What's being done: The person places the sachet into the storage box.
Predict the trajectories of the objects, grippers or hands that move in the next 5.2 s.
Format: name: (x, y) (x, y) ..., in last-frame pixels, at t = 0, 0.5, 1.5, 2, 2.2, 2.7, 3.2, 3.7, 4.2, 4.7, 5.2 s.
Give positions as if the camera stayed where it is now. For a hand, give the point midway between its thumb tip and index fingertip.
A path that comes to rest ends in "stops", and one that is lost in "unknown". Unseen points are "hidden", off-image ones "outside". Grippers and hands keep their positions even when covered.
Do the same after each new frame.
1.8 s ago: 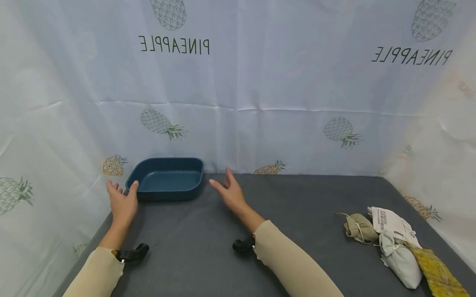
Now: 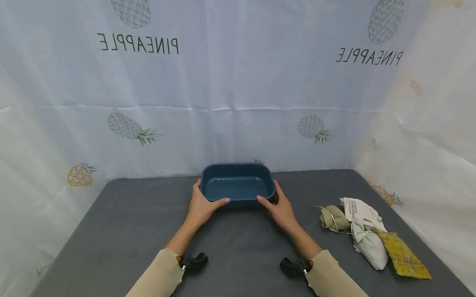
blue plastic storage box: (237, 184) (247, 184) stops
flat white printed sachet: (362, 213) (362, 213) (362, 213) (349, 202) (349, 201) (349, 195) (333, 189) (300, 177) (270, 172) (261, 177) (257, 182)
right hand: (267, 189) (277, 190) (345, 187) (353, 198) (352, 194) (349, 189) (331, 180) (296, 167) (265, 164) (254, 172) (252, 178)

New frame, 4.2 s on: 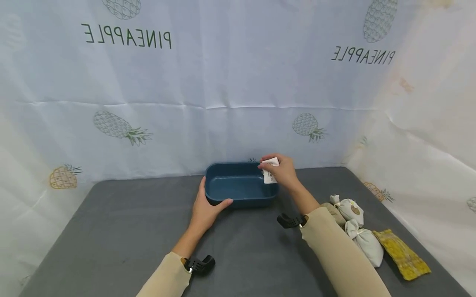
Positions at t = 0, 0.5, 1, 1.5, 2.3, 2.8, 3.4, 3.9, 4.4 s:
flat white printed sachet: (270, 171) (258, 176) (253, 181) (253, 188) stops
tan drawstring sachet: (333, 213) (333, 213) (333, 213) (333, 213) (333, 213) (333, 213) (325, 211) (316, 209) (316, 210)
right hand: (261, 163) (250, 171) (247, 178) (248, 170) (296, 177) (322, 196) (316, 204) (308, 204) (308, 209)

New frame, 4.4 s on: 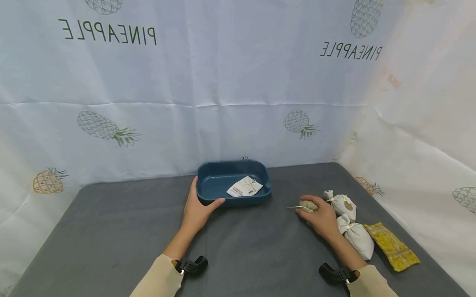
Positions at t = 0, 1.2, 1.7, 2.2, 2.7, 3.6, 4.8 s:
tan drawstring sachet: (308, 206) (286, 177) (262, 161) (250, 151) (247, 165) (243, 177) (251, 178)
right hand: (301, 206) (278, 177) (254, 162) (242, 151) (241, 166) (236, 180) (310, 206)

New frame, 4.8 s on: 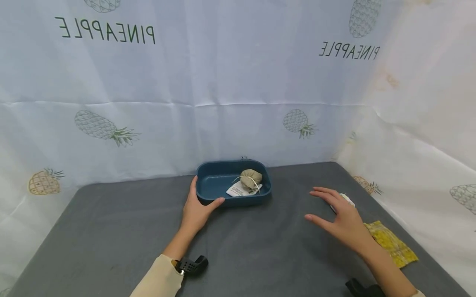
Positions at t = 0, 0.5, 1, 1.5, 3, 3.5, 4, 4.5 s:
plain pale gray drawstring sachet: (356, 237) (356, 237) (353, 231) (349, 230) (295, 198) (294, 199) (297, 194) (276, 175)
right hand: (309, 207) (349, 219) (347, 225) (340, 227) (287, 196) (288, 199) (291, 193) (269, 174)

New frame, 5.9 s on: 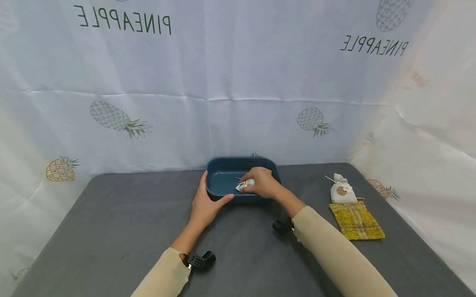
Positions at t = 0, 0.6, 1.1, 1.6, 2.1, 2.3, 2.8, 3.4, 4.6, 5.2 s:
plain pale gray drawstring sachet: (246, 185) (247, 187) (256, 186) stops
yellow plaid sachet: (356, 221) (356, 221) (356, 221) (356, 221) (354, 218) (353, 218) (350, 218) (345, 221) (337, 218) (303, 184)
right hand: (240, 189) (242, 182) (288, 180) (333, 200) (353, 208) (353, 210) (348, 212) (342, 215) (332, 213) (296, 180)

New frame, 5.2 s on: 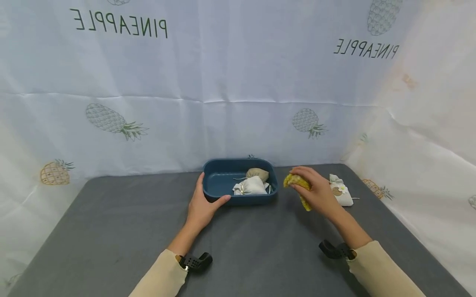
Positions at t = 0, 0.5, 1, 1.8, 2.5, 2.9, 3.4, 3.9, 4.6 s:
yellow plaid sachet: (298, 185) (264, 168) (236, 167) (230, 180) (239, 178) stops
right hand: (292, 181) (257, 164) (229, 167) (224, 182) (269, 165) (302, 171) (325, 179) (329, 185) (330, 191)

